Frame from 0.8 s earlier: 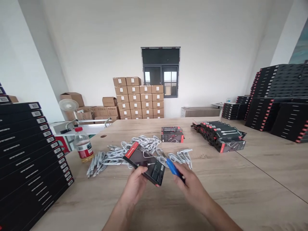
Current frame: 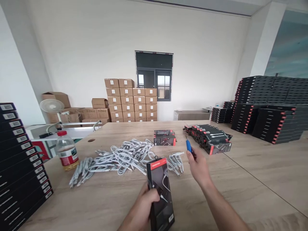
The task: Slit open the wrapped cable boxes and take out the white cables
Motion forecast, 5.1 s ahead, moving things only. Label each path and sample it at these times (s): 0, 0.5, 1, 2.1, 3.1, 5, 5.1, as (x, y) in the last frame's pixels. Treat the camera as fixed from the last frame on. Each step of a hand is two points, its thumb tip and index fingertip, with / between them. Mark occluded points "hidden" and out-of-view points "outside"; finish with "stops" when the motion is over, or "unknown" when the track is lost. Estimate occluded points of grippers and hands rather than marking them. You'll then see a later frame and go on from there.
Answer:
black and red cable box: (160, 194) (157, 192) (155, 194) (121, 179) (155, 202) (151, 181) (152, 180)
blue utility knife: (190, 149) (210, 179) stops
clear plastic wrap: hidden hidden (162, 178) (178, 179) (164, 187) hidden hidden
left hand: (158, 198)/(161, 189) (157, 187)/(160, 180) (152, 173)/(156, 177) (116, 164)/(120, 165) (145, 190)/(157, 177) (164, 188)/(159, 166) (162, 190)/(159, 168)
right hand: (188, 151)/(186, 150) (175, 165)/(180, 173) (171, 166)/(171, 182) (187, 169)/(197, 179) (168, 174)/(172, 188) (253, 201)/(256, 196) (193, 184)/(187, 176)

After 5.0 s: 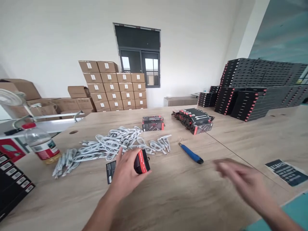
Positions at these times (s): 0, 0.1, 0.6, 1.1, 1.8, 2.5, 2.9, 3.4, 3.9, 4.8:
black and red cable box: (137, 164) (138, 163) (135, 167) (141, 168) (134, 167) (133, 164) (129, 170) (129, 175) (127, 168) (139, 167)
coiled white cable: hidden hidden hidden hidden hidden (147, 160) (148, 162) (157, 143) (161, 142) (161, 142)
left hand: (149, 168)/(144, 150) (148, 170)/(144, 152) (142, 172)/(148, 156) (146, 174)/(154, 158) (141, 169)/(145, 154) (138, 166)/(142, 149) (135, 173)/(141, 155) (135, 181)/(141, 161) (137, 169)/(139, 149) (150, 171)/(145, 156)
right hand: (220, 166)/(223, 162) (173, 161)/(169, 155) (145, 170)/(141, 168) (150, 170)/(145, 166) (149, 163)/(146, 151) (152, 153)/(156, 155) (158, 159)/(155, 156) (167, 141)/(166, 146) (155, 154)/(150, 149) (152, 154)/(155, 159)

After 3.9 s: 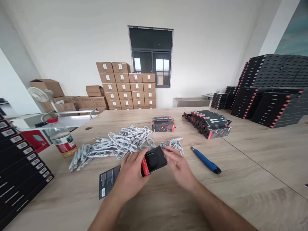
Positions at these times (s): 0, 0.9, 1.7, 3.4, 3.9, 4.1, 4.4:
black and red cable box: (137, 169) (151, 170) (154, 171) (82, 128) outside outside outside
left hand: (147, 171)/(149, 149) (162, 175)/(157, 158) (144, 160)/(147, 158) (50, 165)/(68, 129) outside outside (21, 107)/(33, 92)
right hand: (167, 156)/(161, 151) (166, 157)/(168, 163) (166, 164)/(163, 154) unknown

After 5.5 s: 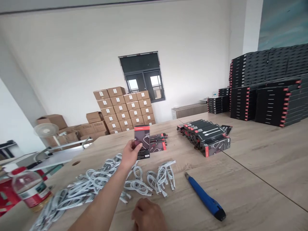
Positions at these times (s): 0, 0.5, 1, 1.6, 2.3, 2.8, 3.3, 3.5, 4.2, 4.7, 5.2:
blue utility knife: (205, 197) (205, 197) (190, 182) outside outside outside outside outside outside outside outside
black and red cable box: (142, 142) (75, 226) (102, 209) (107, 217) (106, 220) (106, 219) (119, 228) outside (118, 214) (99, 208) (99, 211)
left hand: (142, 144)/(141, 144) (81, 221)/(102, 204) (94, 210)/(100, 207) (97, 203)/(116, 202) (97, 205)/(118, 202) (96, 205)/(118, 199) (110, 204)/(127, 217) (117, 204)/(132, 223) (106, 200)/(127, 201) (87, 202)/(105, 196) (88, 203)/(105, 199)
right hand: (137, 226)/(132, 222) (167, 201)/(163, 195) (187, 180)/(189, 177) outside outside outside (134, 230)/(130, 218) (139, 224)/(136, 211) (143, 221)/(137, 209) outside outside

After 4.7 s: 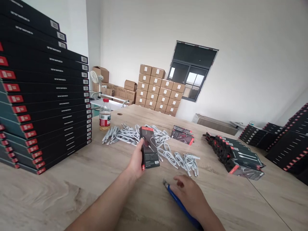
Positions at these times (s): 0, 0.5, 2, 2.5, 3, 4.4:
blue utility knife: (180, 204) (170, 192) (183, 195) (183, 195) (183, 195) (179, 176)
black and red cable box: (149, 148) (149, 149) (153, 145) (159, 144) (159, 151) hidden
left hand: (144, 139)/(153, 143) (145, 140)/(154, 145) (149, 139)/(157, 141) (157, 136)/(165, 137) (153, 141)/(166, 144) unknown
right hand: (173, 186)/(171, 181) (167, 179)/(166, 184) (262, 206)/(262, 210) unknown

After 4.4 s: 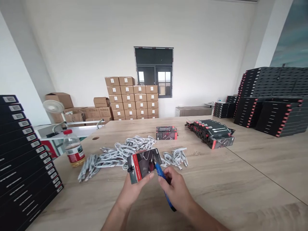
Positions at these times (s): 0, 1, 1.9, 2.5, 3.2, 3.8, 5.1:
blue utility knife: (164, 182) (193, 159) (214, 171) stops
black and red cable box: hidden (155, 170) (161, 174) (164, 199) (168, 183) (153, 166) (159, 198)
clear plastic wrap: hidden hidden hidden (186, 161) (184, 159) (164, 191) hidden
right hand: (159, 177)/(162, 179) (188, 153)/(191, 156) (170, 167)/(175, 180) (190, 150)/(189, 159) (190, 148)/(192, 160) (164, 203)/(170, 203) unknown

